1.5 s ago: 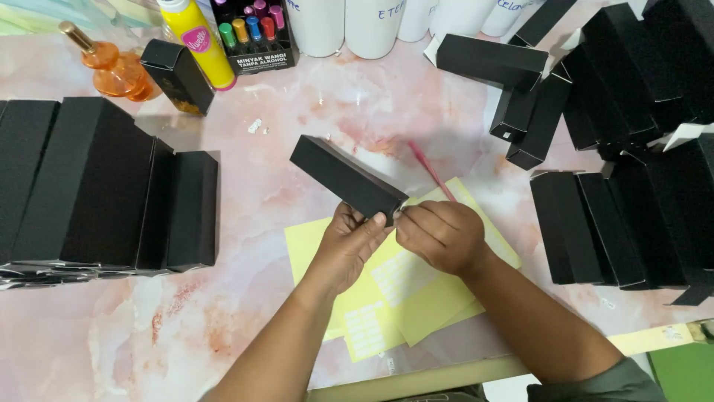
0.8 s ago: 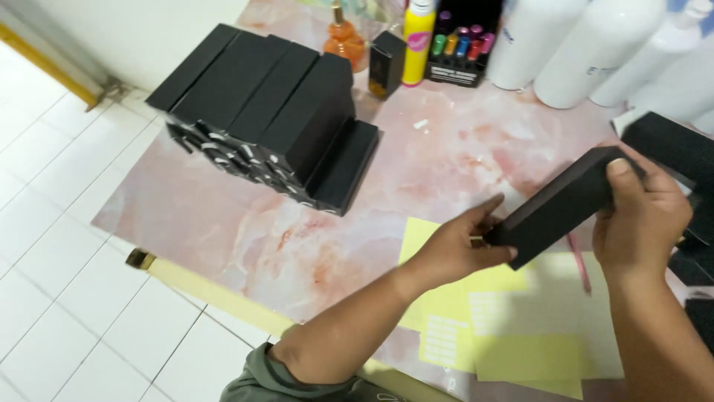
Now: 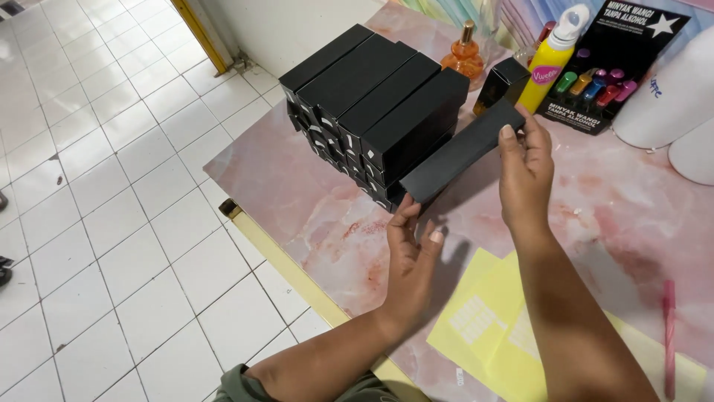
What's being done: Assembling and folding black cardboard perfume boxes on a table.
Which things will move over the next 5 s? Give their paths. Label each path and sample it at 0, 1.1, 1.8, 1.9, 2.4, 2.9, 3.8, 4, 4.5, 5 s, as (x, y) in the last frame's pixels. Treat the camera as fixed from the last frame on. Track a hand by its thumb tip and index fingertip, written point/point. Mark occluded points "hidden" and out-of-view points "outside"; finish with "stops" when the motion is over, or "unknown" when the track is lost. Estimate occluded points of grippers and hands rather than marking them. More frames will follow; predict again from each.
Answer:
long black cardboard perfume box: (463, 152) (431, 168) stops
yellow sticker label sheets: (530, 341) (530, 341) (530, 341) (530, 341) (558, 361) (551, 362) (558, 360) stops
left hand: (438, 235)/(418, 210) (444, 239)/(414, 211) (503, 292)/(500, 262) (527, 333)/(541, 318) (577, 321)/(599, 310) (569, 319)/(580, 311) (699, 401)/outside outside outside outside
right hand: (511, 128)/(523, 108) (456, 159)/(478, 136) (538, 124)/(548, 102) (582, 102)/(587, 79) (620, 306)/(624, 289) (556, 352)/(583, 323) outside outside outside outside

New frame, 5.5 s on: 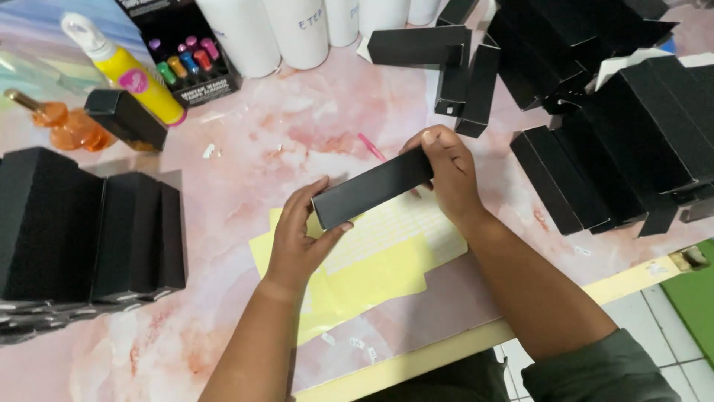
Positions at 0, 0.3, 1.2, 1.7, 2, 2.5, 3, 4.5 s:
long black cardboard perfume box: (374, 188) (358, 171) (341, 211) (346, 215) (346, 214) (348, 213) (345, 204) (349, 207)
left hand: (349, 225)/(320, 177) (307, 190)/(285, 156) (272, 229)/(270, 178) (328, 233)/(326, 223) (329, 230)/(321, 217) (337, 238)/(319, 208) (338, 240)/(319, 221) (342, 236)/(291, 179)
right hand: (428, 132)/(408, 148) (388, 172)/(408, 133) (378, 207)/(385, 184) (372, 224)/(368, 210) (372, 222)/(368, 205) (370, 218)/(369, 205) (403, 165)/(376, 159) (358, 216)/(354, 220)

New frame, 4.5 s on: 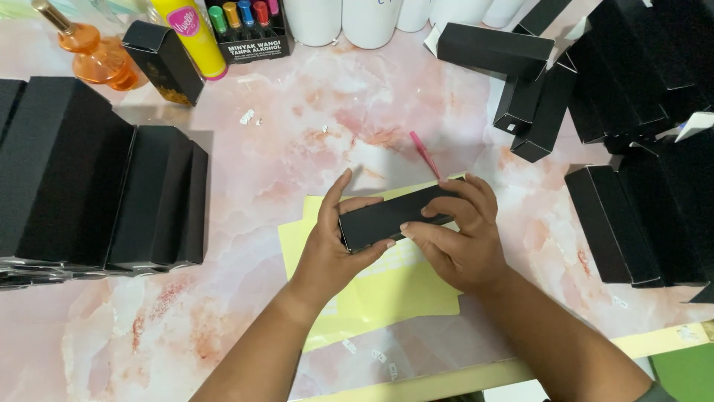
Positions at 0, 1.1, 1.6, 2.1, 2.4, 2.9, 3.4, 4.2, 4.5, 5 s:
long black cardboard perfume box: (404, 216) (419, 220) (401, 226) (409, 214) (401, 214) (398, 213) (399, 213) (423, 222) (414, 220) (410, 199)
left hand: (389, 245)/(345, 172) (399, 254)/(346, 169) (302, 205)/(321, 161) (370, 228)/(375, 210) (372, 226)/(367, 220) (378, 233)/(367, 224) (390, 243)/(363, 184) (394, 251)/(348, 174) (387, 250)/(340, 168) (336, 206)/(330, 172)
right hand: (411, 227)/(406, 230) (390, 260)/(392, 240) (436, 245)/(447, 209) (479, 185)/(456, 186) (475, 198)/(446, 197) (429, 219)/(431, 211) (409, 219)/(408, 223) (379, 255)/(374, 255) (429, 237)/(440, 197) (481, 196)/(467, 183)

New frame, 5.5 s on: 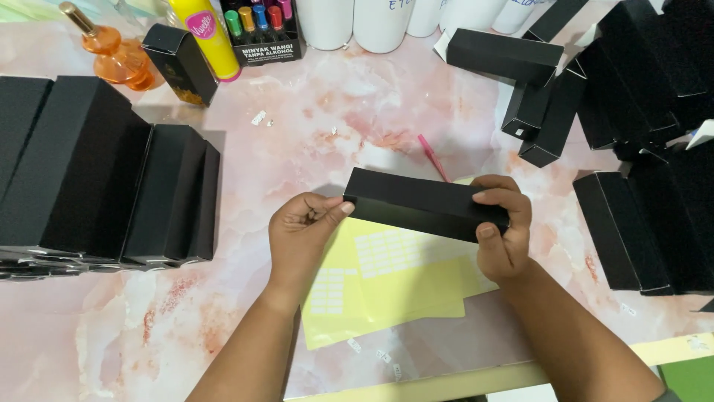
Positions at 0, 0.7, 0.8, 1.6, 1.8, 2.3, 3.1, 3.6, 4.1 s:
long black cardboard perfume box: (426, 204) (387, 194) (388, 195) (426, 248) (429, 250) (408, 219) (425, 200) (411, 225) (411, 212)
left hand: (349, 205)/(338, 200) (344, 208)/(338, 194) (344, 210)/(338, 195) (359, 210)/(378, 210) (363, 213)/(382, 213) (363, 230)/(347, 192) (349, 208)/(351, 236) (390, 248)/(374, 220) (385, 241)/(361, 204)
right hand: (489, 224)/(481, 199) (455, 200)/(466, 194) (455, 200)/(468, 194) (551, 214)/(455, 235) (552, 200)/(498, 242) (467, 192)/(461, 176) (498, 187)/(494, 218) (435, 240)/(448, 192) (471, 233)/(468, 155)

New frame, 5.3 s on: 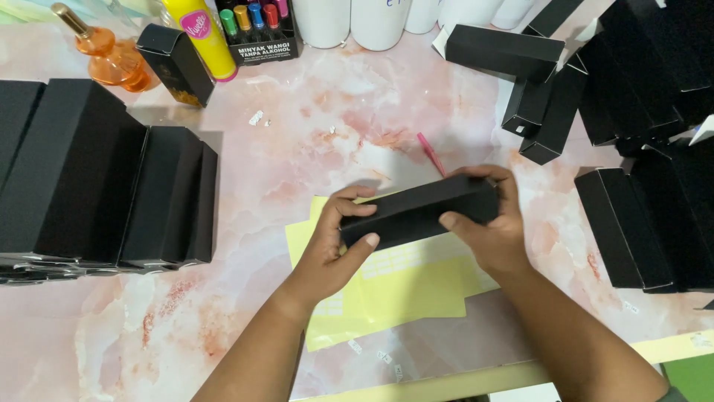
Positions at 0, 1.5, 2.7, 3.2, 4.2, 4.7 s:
long black cardboard perfume box: (418, 212) (412, 246) (359, 200) (346, 203) (337, 220) (301, 171)
left hand: (378, 234)/(375, 211) (404, 281)/(380, 203) (367, 225)/(315, 173) (365, 221)/(356, 204) (373, 235)/(364, 214) (343, 230)/(311, 176)
right hand: (443, 214)/(475, 172) (407, 267)/(404, 207) (404, 253)/(398, 226) (408, 250)/(425, 222) (428, 228)/(439, 189) (455, 196)/(459, 188)

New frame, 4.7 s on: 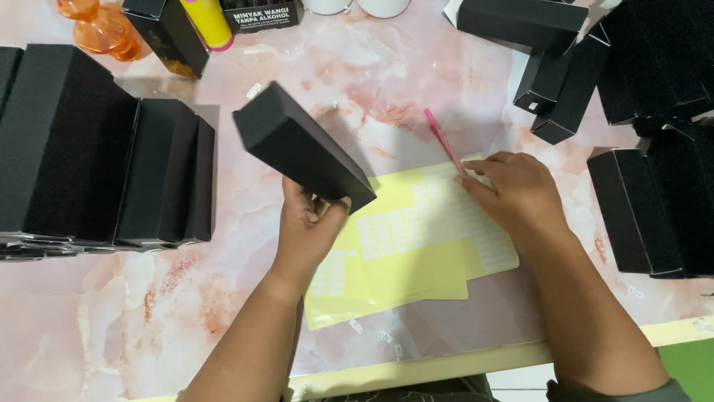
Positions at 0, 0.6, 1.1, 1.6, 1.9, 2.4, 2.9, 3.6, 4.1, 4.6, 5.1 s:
long black cardboard perfume box: (303, 148) (416, 203) (422, 242) (416, 201) (414, 202) (420, 206) (439, 214) (438, 211) (388, 187) stops
left hand: (347, 210)/(314, 154) (414, 242)/(368, 162) (402, 259)/(402, 234) (395, 233)/(377, 209) (395, 221)/(390, 213) (402, 232)/(374, 169) (408, 248)/(385, 169) (406, 242)/(370, 156) (354, 216)/(326, 141) (348, 186)/(349, 177) (354, 186)/(340, 185)
right hand: (463, 176)/(467, 168) (425, 235)/(439, 174) (432, 236)/(415, 218) (454, 206)/(456, 191) (437, 203)/(441, 199) (432, 215)/(438, 212) (407, 237)/(409, 227) (418, 230)/(412, 223) (470, 175)/(468, 173) (475, 180)/(475, 153) (457, 189)/(475, 191)

